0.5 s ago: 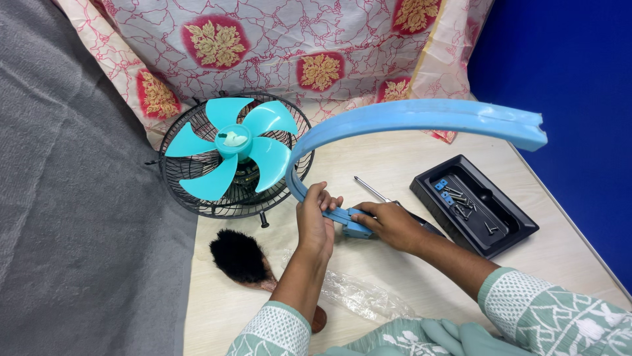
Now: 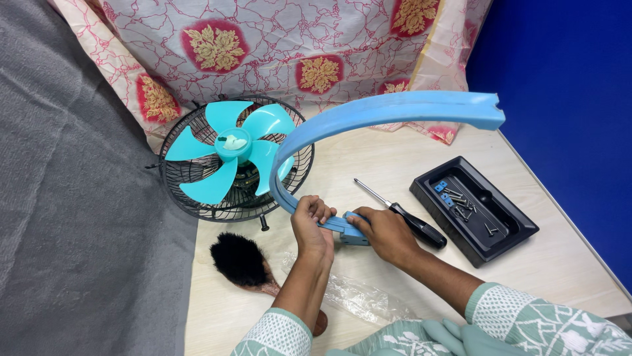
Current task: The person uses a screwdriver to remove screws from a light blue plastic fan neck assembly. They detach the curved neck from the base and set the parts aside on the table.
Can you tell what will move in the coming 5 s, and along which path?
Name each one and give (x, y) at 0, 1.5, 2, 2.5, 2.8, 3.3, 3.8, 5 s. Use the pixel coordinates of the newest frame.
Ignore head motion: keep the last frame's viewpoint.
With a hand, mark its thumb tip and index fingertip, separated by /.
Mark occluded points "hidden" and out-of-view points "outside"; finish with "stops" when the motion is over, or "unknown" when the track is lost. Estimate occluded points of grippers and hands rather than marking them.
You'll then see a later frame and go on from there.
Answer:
light blue curved plastic fan neck assembly: (314, 129) (321, 100) (305, 65) (272, 79) (242, 103) (235, 100) (218, 97) (285, 70)
left hand: (314, 195)/(310, 209) (309, 166)/(303, 184) (322, 169)/(314, 186) (325, 180)/(317, 200) (325, 180)/(313, 204) (315, 178)/(305, 201) (307, 169)/(299, 193) (305, 175)/(297, 198)
right hand: (348, 217)/(354, 221) (344, 196)/(341, 187) (352, 211)/(348, 223) (357, 223)/(343, 240) (357, 225)/(346, 253) (360, 207)/(337, 233) (366, 201)/(346, 215) (340, 232)/(337, 236)

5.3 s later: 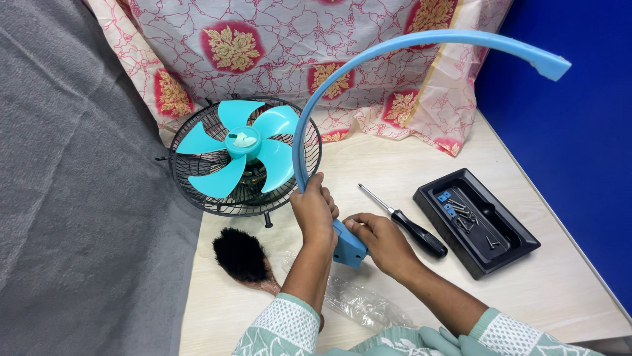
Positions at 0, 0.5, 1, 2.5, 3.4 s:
light blue curved plastic fan neck assembly: (341, 71) (365, 76) (376, 77) (444, 112) (495, 172)
left hand: (320, 173)/(318, 189) (322, 174)/(321, 195) (322, 174)/(323, 195) (389, 243)/(362, 227) (375, 231)/(361, 208)
right hand: (348, 222)/(346, 225) (350, 220)/(347, 224) (350, 221)/(348, 225) (363, 216)/(363, 208) (380, 183)/(379, 179)

